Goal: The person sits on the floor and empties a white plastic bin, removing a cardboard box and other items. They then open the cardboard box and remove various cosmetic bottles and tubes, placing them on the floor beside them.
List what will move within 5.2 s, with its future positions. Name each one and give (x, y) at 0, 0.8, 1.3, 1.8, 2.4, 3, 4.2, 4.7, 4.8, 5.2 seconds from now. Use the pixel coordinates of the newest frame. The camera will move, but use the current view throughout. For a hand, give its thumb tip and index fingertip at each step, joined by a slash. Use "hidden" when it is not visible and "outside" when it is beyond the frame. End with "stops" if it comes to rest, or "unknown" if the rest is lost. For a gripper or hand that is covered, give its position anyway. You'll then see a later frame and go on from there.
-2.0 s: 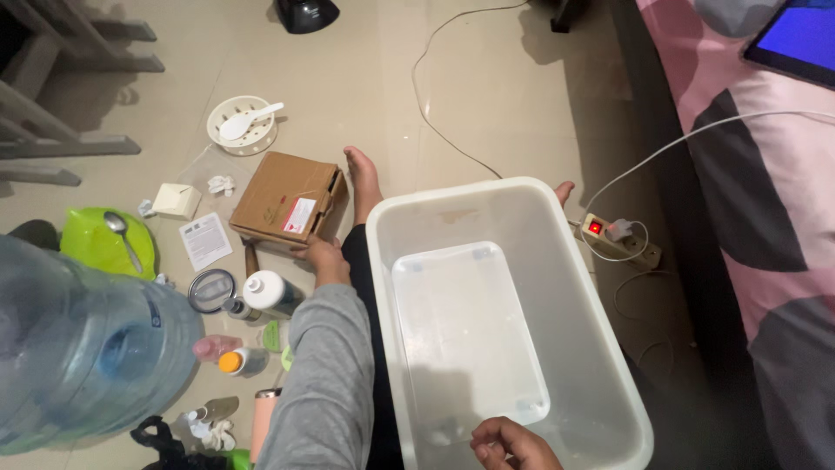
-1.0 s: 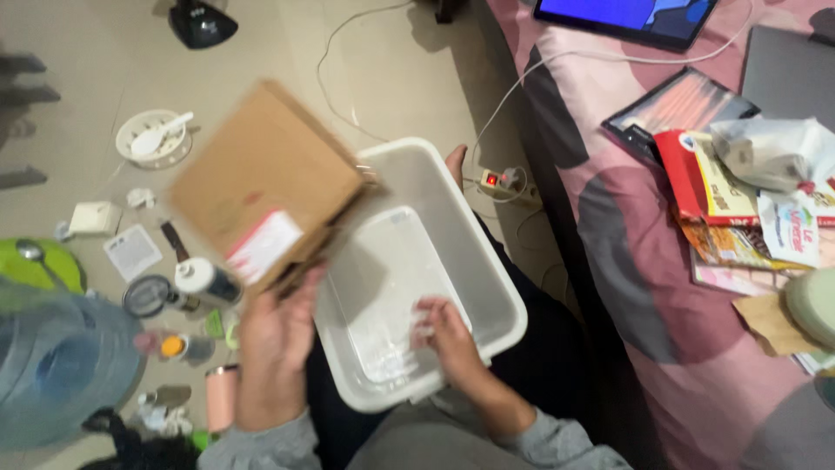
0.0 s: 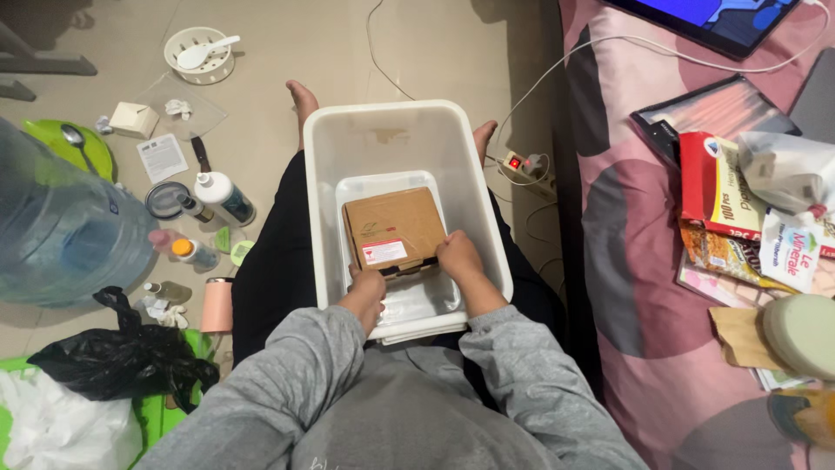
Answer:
brown cardboard box: (394, 234) (396, 206) (410, 209) (419, 227) (409, 217) (409, 215) (408, 194) (291, 319) (276, 324) (266, 329)
white plastic bin: (402, 196) (402, 196) (402, 196) (402, 196) (402, 196) (402, 196) (402, 196) (402, 196) (402, 196) (428, 226)
pink tube with white cap: hidden (403, 178) (403, 178) (431, 232) (431, 238) (415, 197) (343, 128) (159, 295) (137, 304) (129, 330)
left hand: (366, 263)/(358, 267) (370, 161)/(348, 130) (386, 179)/(393, 159) (419, 250)/(420, 232) (411, 255)/(426, 223) (408, 214)/(407, 188) (360, 143)/(357, 119) (194, 304)/(187, 261) (169, 305)/(166, 280) (131, 322)/(144, 303)
right hand: (441, 243)/(449, 240) (423, 269)/(431, 260) (440, 291)/(443, 286) (440, 262)/(441, 243) (452, 223)/(452, 185) (460, 198)/(456, 176) (456, 233)/(459, 222) (391, 354)/(395, 311) (384, 354)/(385, 317) (453, 324)/(425, 341)

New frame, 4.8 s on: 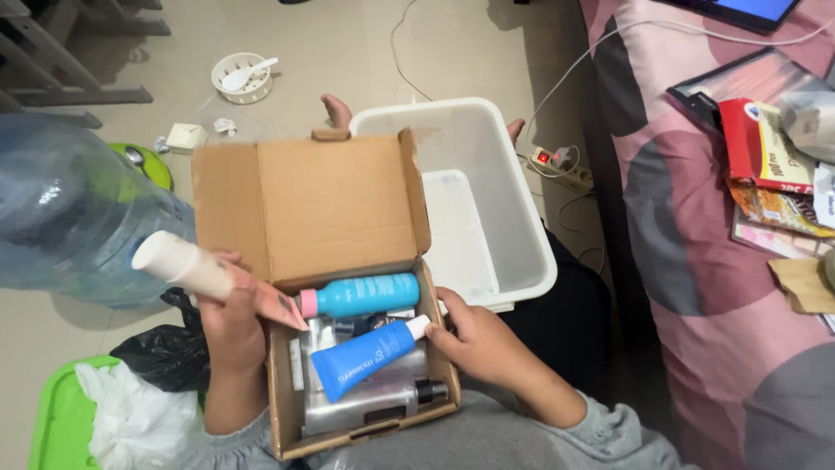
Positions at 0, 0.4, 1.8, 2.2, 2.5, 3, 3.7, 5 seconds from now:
brown cardboard box: (346, 290) (331, 302) (393, 226) (423, 208) (423, 207) (416, 199) stops
white plastic bin: (463, 209) (462, 217) (411, 63) stops
pink tube with white cap: (219, 279) (208, 307) (294, 218) (364, 201) (367, 199) (367, 227) (398, 268) (442, 261)
blue tube with white cap: (368, 356) (368, 356) (368, 356) (368, 356) (368, 356) (419, 215) (513, 203) (484, 220)
left hand: (247, 279)/(241, 260) (211, 298)/(219, 284) (291, 209)/(308, 205) (368, 194)/(368, 191) (373, 194)/(372, 191) (376, 219)/(381, 226) (390, 252)/(403, 259) (424, 259)/(436, 255)
right hand: (436, 331)/(433, 299) (496, 309)/(467, 330) (463, 300)/(450, 280) (470, 263)/(464, 251) (469, 268)/(464, 252) (445, 252)/(442, 234) (497, 217)/(512, 207) (472, 273)/(471, 265)

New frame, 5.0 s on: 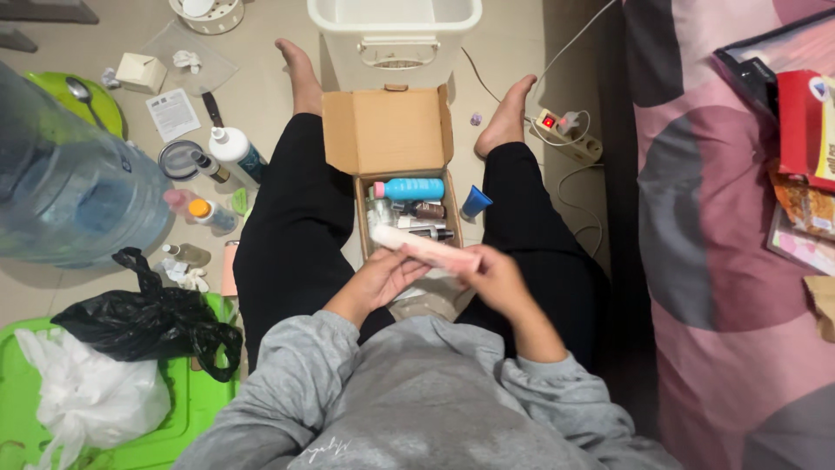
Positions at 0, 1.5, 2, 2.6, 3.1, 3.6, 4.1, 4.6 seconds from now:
pink tube with white cap: (428, 251) (493, 213) stops
clear bottle with black cap: (424, 232) (470, 238) (487, 243) stops
turquoise bottle with pink cap: (410, 189) (410, 189) (410, 189) (410, 189) (419, 183) (455, 201) (483, 272) (474, 270)
left hand: (408, 247)/(422, 242) (421, 263)/(412, 225) (391, 247)/(393, 232) (401, 222)/(387, 194) (386, 200)/(388, 177) (434, 236)/(439, 214) (451, 262)/(440, 212) (388, 218)/(378, 192)
right hand: (462, 266)/(461, 256) (492, 242)/(509, 223) (484, 245)/(496, 226) (478, 249)/(505, 226) (495, 235)/(524, 219) (465, 257)/(487, 227) (458, 283)/(475, 252) (458, 283)/(470, 258)

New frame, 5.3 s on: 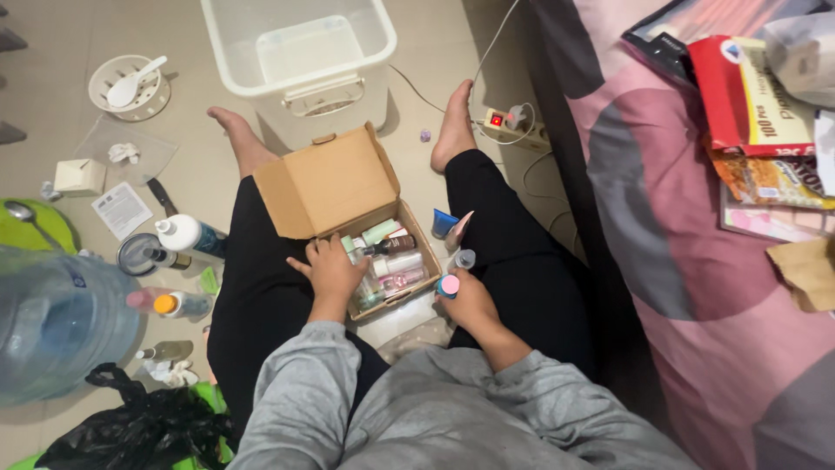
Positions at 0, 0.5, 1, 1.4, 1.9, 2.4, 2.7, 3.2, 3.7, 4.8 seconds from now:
brown cardboard box: (355, 219) (355, 219) (355, 219) (355, 219) (355, 219) (355, 219) (355, 219) (348, 225) (327, 201) (325, 206)
clear bottle with green cap: (361, 277) (359, 277) (351, 283) (414, 228) (436, 185) (436, 193) (428, 193) stops
small dark brown bottle: (394, 244) (394, 244) (394, 244) (394, 244) (394, 244) (394, 244) (394, 244) (356, 238) (344, 243) (430, 243)
left hand: (368, 262)/(337, 239) (369, 279)/(347, 258) (378, 281)/(347, 246) (370, 279)/(353, 246) (360, 275)/(355, 256) (361, 274)/(359, 262) (361, 275)/(359, 269) (355, 261)/(343, 243) (352, 254)/(337, 244) (348, 243)/(347, 229)
right hand: (436, 298)/(450, 272) (438, 297)/(454, 275) (443, 293)/(450, 258) (405, 248)/(432, 202) (430, 195)/(462, 167) (431, 211)/(453, 173) (421, 206)/(441, 163) (399, 309)/(387, 298) (368, 295)/(349, 278) (434, 246)/(439, 241)

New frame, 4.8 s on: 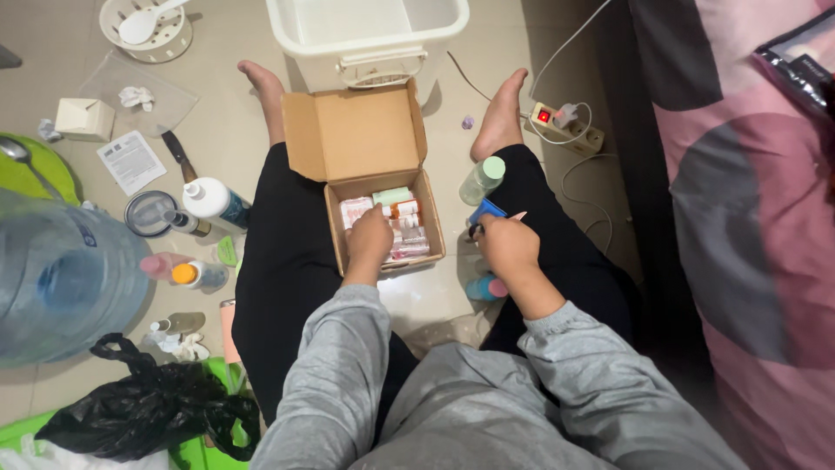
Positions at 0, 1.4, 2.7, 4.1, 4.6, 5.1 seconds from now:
small dark brown bottle: (475, 232) hidden hidden (485, 264) stops
orange and white dropper bottle: (402, 209) (420, 302) hidden (419, 313) (428, 317) (445, 305)
orange and white dropper bottle: (406, 222) (406, 222) (430, 216) (419, 308) (427, 280) (435, 265)
left hand: (380, 221)/(378, 205) (428, 299)/(422, 303) (393, 294)/(397, 294) (412, 308)/(421, 297) (411, 283)/(416, 273) (420, 268)/(427, 264)
right hand: (479, 235)/(484, 231) (452, 220)/(454, 213) (427, 240)/(434, 224) (412, 321)/(414, 292) (443, 298)/(434, 272) (462, 284)/(454, 254)

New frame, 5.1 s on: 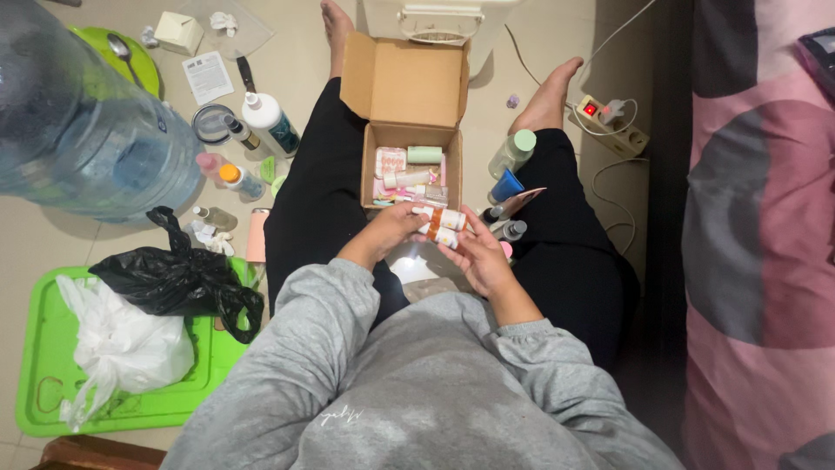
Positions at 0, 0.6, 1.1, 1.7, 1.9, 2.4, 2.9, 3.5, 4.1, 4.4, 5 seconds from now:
orange and white dropper bottle: (441, 235) (434, 200) (430, 193) (434, 134) (452, 84) (520, 29) outside outside (429, 225) (402, 223) (290, 75)
orange and white dropper bottle: (442, 217) (423, 183) (420, 177) (435, 106) (458, 43) outside outside outside (422, 204) (401, 206) (287, 51)
left hand: (428, 216)/(435, 216) (408, 196)/(415, 188) (405, 192)/(410, 179) (410, 116)/(413, 99) (424, 51)/(429, 29) outside outside outside (407, 209)/(411, 200) (398, 218)/(388, 198) (284, 64)/(275, 47)
right hand: (463, 236)/(462, 210) (467, 237)/(464, 208) (461, 237)/(454, 215) (452, 238)/(446, 217) (448, 237)/(440, 214) (446, 233)/(438, 213) (443, 234)/(436, 214) (443, 236)/(436, 216) (461, 211)/(441, 192) (412, 211)/(411, 194) (386, 240)/(380, 224)

